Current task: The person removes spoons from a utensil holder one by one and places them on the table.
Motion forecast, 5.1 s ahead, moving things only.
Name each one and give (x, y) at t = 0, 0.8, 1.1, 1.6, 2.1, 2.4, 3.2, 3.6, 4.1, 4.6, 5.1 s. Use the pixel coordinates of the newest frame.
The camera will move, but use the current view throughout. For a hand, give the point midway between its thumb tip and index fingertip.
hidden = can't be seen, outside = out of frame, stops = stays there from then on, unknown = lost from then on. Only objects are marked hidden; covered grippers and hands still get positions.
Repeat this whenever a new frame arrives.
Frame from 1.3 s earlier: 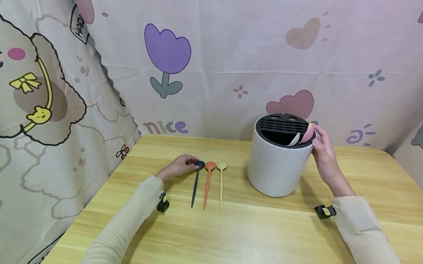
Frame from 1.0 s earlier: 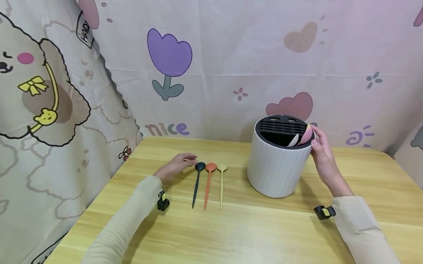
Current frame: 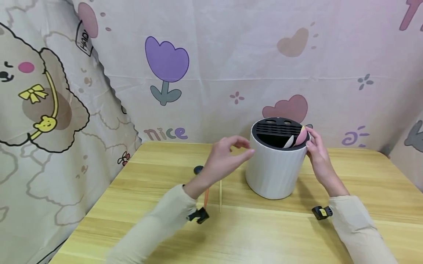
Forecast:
white spoon: (289, 142) (291, 140) (290, 141) (283, 136) (267, 126) (265, 121) (236, 127) (217, 152) (205, 166) (191, 172) (183, 177)
left hand: (249, 150) (288, 144) (288, 143) (277, 133) (260, 116) (258, 108) (224, 114) (209, 129) (198, 142) (189, 153) (180, 157)

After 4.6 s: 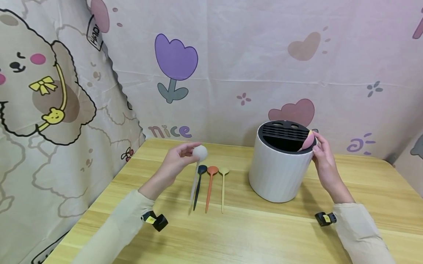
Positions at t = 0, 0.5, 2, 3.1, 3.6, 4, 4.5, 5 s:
white spoon: hidden (190, 169) (191, 176) (191, 179) (195, 185) stops
left hand: (195, 152) (185, 156) (185, 166) (184, 168) (184, 167) (188, 150) (236, 148) (276, 148)

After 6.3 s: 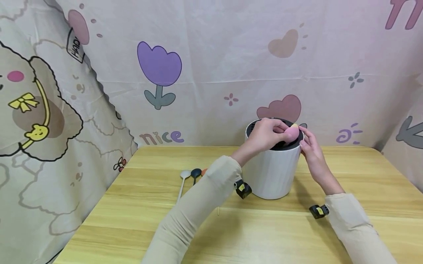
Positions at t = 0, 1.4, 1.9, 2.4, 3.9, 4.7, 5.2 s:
pink spoon: (291, 135) (273, 133) (267, 122) (256, 106) (176, 181) (166, 183) (166, 183)
left hand: (288, 134) (268, 120) (261, 105) (248, 81) (177, 160) (168, 168) (168, 171)

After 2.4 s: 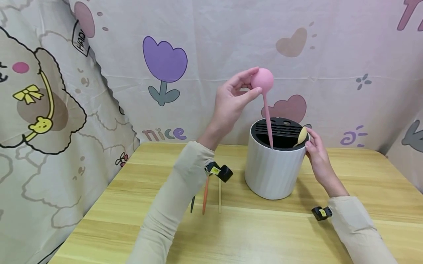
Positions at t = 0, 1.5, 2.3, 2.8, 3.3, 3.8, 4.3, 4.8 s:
pink spoon: (266, 105) (183, 179) (172, 180) (172, 180) (172, 179) (173, 177) (174, 182) (174, 182)
left hand: (257, 79) (181, 157) (170, 165) (170, 168) (170, 169) (171, 169) (170, 167) (169, 148)

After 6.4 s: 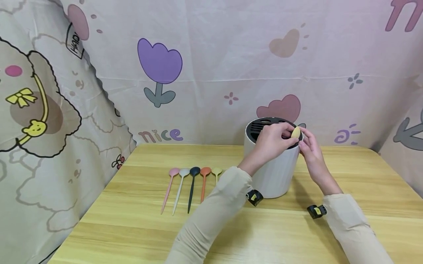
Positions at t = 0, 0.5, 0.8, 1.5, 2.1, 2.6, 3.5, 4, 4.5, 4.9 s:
yellow spoon: (295, 133) (294, 134) (295, 131) (266, 134) (250, 154) (242, 178) (236, 192) (208, 183) (180, 185) (161, 183)
left hand: (296, 135) (292, 134) (291, 128) (255, 132) (238, 151) (237, 162) (227, 179) (202, 166) (175, 163) (155, 163)

